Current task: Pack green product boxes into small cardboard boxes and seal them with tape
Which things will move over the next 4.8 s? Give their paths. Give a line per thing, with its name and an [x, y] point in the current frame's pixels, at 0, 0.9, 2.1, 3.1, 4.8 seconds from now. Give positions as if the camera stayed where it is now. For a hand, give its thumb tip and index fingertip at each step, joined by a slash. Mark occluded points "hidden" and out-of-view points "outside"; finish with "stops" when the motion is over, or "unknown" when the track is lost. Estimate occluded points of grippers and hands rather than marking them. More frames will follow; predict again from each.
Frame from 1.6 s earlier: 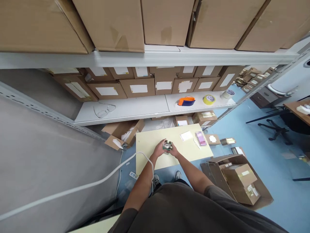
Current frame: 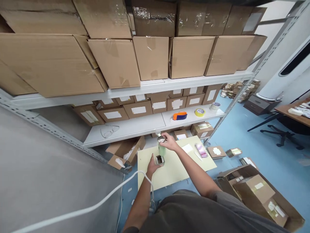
green product box: [159, 161] [162, 161] [162, 161] [161, 161] [144, 157]
pale green tumbler: [162, 145] [164, 142] [164, 138] [158, 154] [143, 155]
left hand: [162, 165]/[155, 153] [167, 140]/[160, 134] [165, 136]/[152, 126] [161, 153]/[155, 146] [146, 158]/[140, 151]
right hand: [161, 144]/[160, 137] [163, 154]/[166, 134] [162, 152]/[169, 131] [160, 166]/[160, 152] [146, 160]/[146, 150]

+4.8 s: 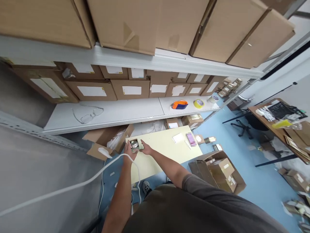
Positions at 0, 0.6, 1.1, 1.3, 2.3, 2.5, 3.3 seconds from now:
orange and blue tape dispenser: [180, 105] [180, 105] [176, 104] [174, 104] [180, 147] [182, 149] [184, 150]
left hand: [137, 148]/[130, 140] [169, 129]/[169, 121] [165, 132]/[162, 124] [162, 137]/[159, 129] [161, 153]/[159, 146] [164, 157]/[162, 149] [162, 203]/[155, 195]
right hand: [138, 150]/[137, 139] [182, 133]/[180, 127] [181, 107]/[179, 102] [178, 108]/[176, 105] [186, 151]/[183, 150] [188, 153]/[184, 153] [175, 167]/[168, 162]

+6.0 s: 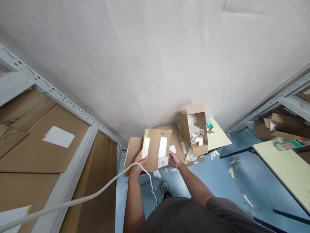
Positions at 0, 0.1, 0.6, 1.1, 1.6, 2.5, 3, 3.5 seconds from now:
small cardboard box with white labels: [156, 150] [157, 149] [198, 144] [297, 156] outside outside outside outside
left hand: [149, 154]/[148, 148] [148, 155]/[147, 148] [186, 154]/[174, 141] [280, 150]/[263, 132] [305, 138]/[294, 132] outside [304, 137]/outside [298, 144]/[299, 142]

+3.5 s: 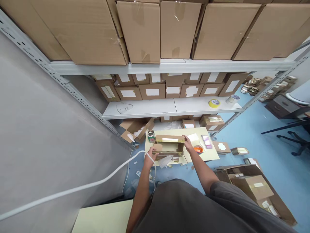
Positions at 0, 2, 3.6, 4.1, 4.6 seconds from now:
orange and blue tape dispenser: [198, 150] [198, 150] [196, 147] [191, 143] [177, 146]
left hand: [157, 153]/[156, 150] [162, 147]/[157, 141] unknown
right hand: [180, 138]/[180, 134] [181, 146]/[183, 141] [196, 150]/[196, 148] [192, 146]/[192, 141] [177, 148]/[177, 146]

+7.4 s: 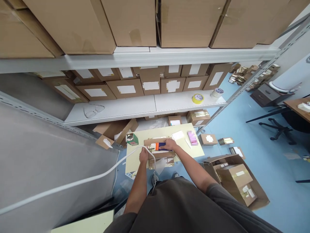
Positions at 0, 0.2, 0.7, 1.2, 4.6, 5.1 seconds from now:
orange and blue tape dispenser: [161, 146] [168, 145] [189, 145] [185, 145] [183, 151] [183, 151]
small cardboard box with white labels: hidden [160, 151] [159, 152] [157, 153] [157, 143] [153, 141]
right hand: [159, 149]/[165, 145] [166, 148]/[171, 145] [187, 147]/[192, 146] [183, 148]/[190, 146] [170, 145]/[168, 145] [166, 149]/[167, 144]

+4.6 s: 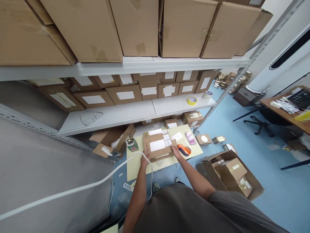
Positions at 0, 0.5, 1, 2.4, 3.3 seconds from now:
orange and blue tape dispenser: [184, 150] [184, 150] [184, 150] [184, 143] [185, 143]
small cardboard box with white labels: [158, 145] [155, 143] [156, 145] [149, 144] [156, 138]
right hand: [171, 144]/[169, 146] [167, 149]/[168, 144] [170, 157]/[168, 152] [182, 136]/[181, 132] [164, 146]/[162, 147]

